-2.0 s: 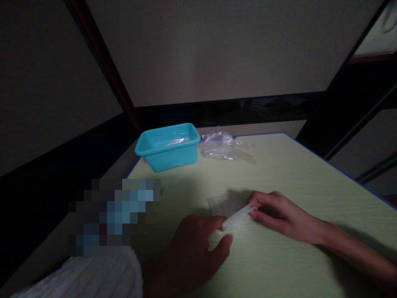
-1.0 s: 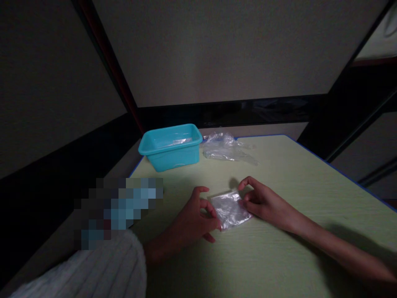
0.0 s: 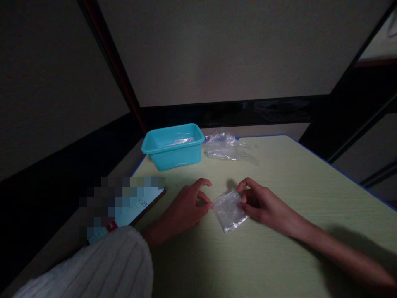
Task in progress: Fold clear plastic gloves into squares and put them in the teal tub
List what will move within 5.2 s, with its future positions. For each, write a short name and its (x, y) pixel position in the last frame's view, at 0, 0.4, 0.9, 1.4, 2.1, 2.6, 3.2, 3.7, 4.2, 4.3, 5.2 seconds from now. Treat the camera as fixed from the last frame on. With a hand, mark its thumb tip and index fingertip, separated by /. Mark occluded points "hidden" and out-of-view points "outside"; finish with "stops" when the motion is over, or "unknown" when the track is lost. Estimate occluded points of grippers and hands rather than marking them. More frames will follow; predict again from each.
left hand: (209, 204)/(213, 187) (207, 203)/(211, 189) (207, 204)/(212, 190) (206, 203)/(212, 190) (232, 243)/(244, 215) (239, 279)/(245, 216) (239, 283)/(244, 223) stops
right hand: (239, 206)/(238, 194) (238, 205)/(237, 198) (237, 205)/(238, 201) (237, 208)/(237, 200) (236, 209)/(234, 200) (237, 205)/(233, 194) (237, 245)/(220, 199) (239, 239)/(224, 194) (240, 239)/(225, 195) (241, 239)/(225, 194) (239, 253)/(226, 196)

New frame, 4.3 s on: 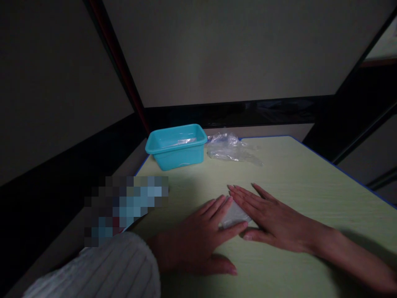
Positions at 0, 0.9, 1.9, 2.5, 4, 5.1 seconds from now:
folded clear plastic glove: (233, 214) (231, 214) (234, 211) (234, 215) (237, 203) (234, 200)
right hand: (244, 239)/(228, 194) (242, 253)/(229, 196) (241, 211)/(234, 214) (244, 217)/(251, 224) (238, 200)/(232, 190) (238, 202)/(226, 189)

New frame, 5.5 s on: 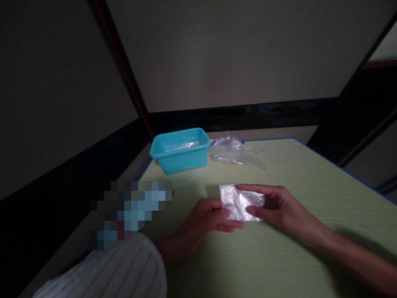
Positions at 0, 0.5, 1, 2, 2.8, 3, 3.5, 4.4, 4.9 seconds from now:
folded clear plastic glove: (241, 204) (246, 192) (247, 194) (247, 195) (268, 169) (275, 162) (250, 156) (215, 167) (214, 171)
teal plastic tub: (181, 151) (181, 151) (181, 151) (181, 151) (201, 155) (208, 158) (226, 176) (233, 180) (237, 182)
left hand: (238, 209)/(239, 214) (225, 191)/(228, 201) (192, 163)/(189, 158) (193, 170)/(179, 157) (198, 167)/(189, 166) (201, 172)/(195, 169) (211, 192)/(209, 181) (216, 201)/(216, 184) (219, 202)/(218, 185)
right hand: (243, 211)/(230, 190) (248, 199)/(238, 179) (249, 198)/(240, 181) (247, 198)/(238, 183) (269, 172)/(264, 156) (279, 166)/(277, 149) (254, 155)/(243, 143) (238, 167)/(226, 166) (234, 169)/(220, 161)

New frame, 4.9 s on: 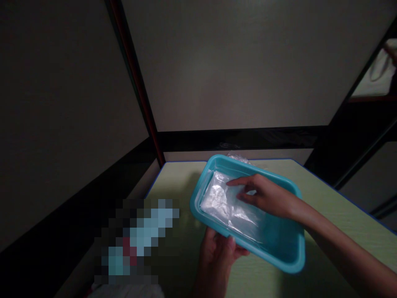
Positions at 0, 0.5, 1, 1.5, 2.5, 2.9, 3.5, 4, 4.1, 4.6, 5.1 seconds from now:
folded clear plastic glove: (222, 195) (221, 195) (221, 195) (223, 194) (235, 211) (233, 210) (232, 209) stops
teal plastic tub: (248, 213) (249, 213) (249, 213) (250, 217) (265, 242) (265, 240) stops
left hand: (232, 233)/(227, 211) (234, 232)/(229, 214) (234, 232)/(230, 213) (232, 229)/(230, 211) (228, 222)/(228, 224) (229, 222)/(229, 221) (229, 222)/(229, 222) (230, 222)/(230, 220) stops
right hand: (242, 194)/(227, 185) (239, 197)/(226, 183) (241, 189)/(229, 179) (236, 198)/(230, 185) (251, 203)/(246, 209) (250, 205)/(245, 215) (257, 219)/(236, 214) (259, 224)/(227, 205) (260, 225)/(225, 208) (261, 224)/(228, 209) (260, 232)/(230, 209)

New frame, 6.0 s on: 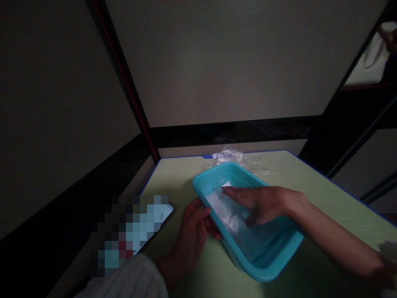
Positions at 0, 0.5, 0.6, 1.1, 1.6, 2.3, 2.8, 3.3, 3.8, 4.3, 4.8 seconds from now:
folded clear plastic glove: (224, 200) (224, 201) (224, 201) (224, 202) (207, 182) (175, 166) stops
teal plastic tub: (247, 220) (248, 220) (248, 220) (247, 220) (220, 187) (177, 166) (175, 169) stops
clear plastic glove: hidden hidden hidden hidden hidden hidden hidden (230, 164) (231, 167) (226, 198) (233, 218)
left hand: (214, 208)/(215, 206) (215, 207)/(215, 207) (215, 207)/(215, 207) (215, 207)/(215, 205) (197, 193)/(193, 192) (174, 174)/(169, 178) (172, 173)/(170, 180) (198, 196)/(195, 195) (222, 214)/(218, 213) (222, 211)/(216, 205) (229, 220)/(218, 207)
right hand: (251, 225)/(222, 190) (248, 217)/(229, 206) (249, 216)/(230, 209) (232, 193)/(225, 197) (256, 150)/(254, 150) (255, 200)/(252, 205) (254, 196)/(249, 199) (238, 174)/(235, 168) (238, 175)/(232, 164) (245, 234)/(228, 222) (258, 264)/(238, 263)

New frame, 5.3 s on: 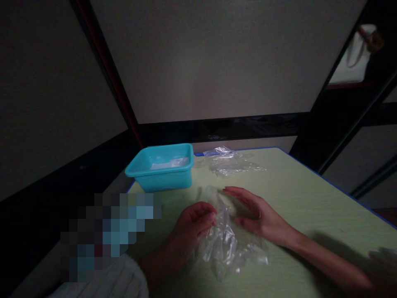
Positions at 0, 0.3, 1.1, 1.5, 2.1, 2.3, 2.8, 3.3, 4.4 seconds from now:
clear plastic glove: (223, 238) (226, 246) (229, 234) (230, 233) (234, 234) (236, 230) (238, 220) (230, 211) (234, 226)
left hand: (220, 215)/(215, 217) (223, 215)/(213, 222) (211, 207)/(201, 197) (216, 219)/(204, 187) (220, 233)/(208, 184) (218, 223)/(205, 185) (206, 210)/(198, 182) (194, 197)/(183, 184) (232, 268)/(230, 264)
right hand: (236, 220)/(225, 191) (232, 233)/(221, 197) (237, 228)/(227, 201) (237, 194)/(241, 212) (233, 209)/(232, 188) (235, 200)/(236, 184) (238, 193)/(243, 181) (240, 194)/(247, 178) (259, 183)/(254, 171)

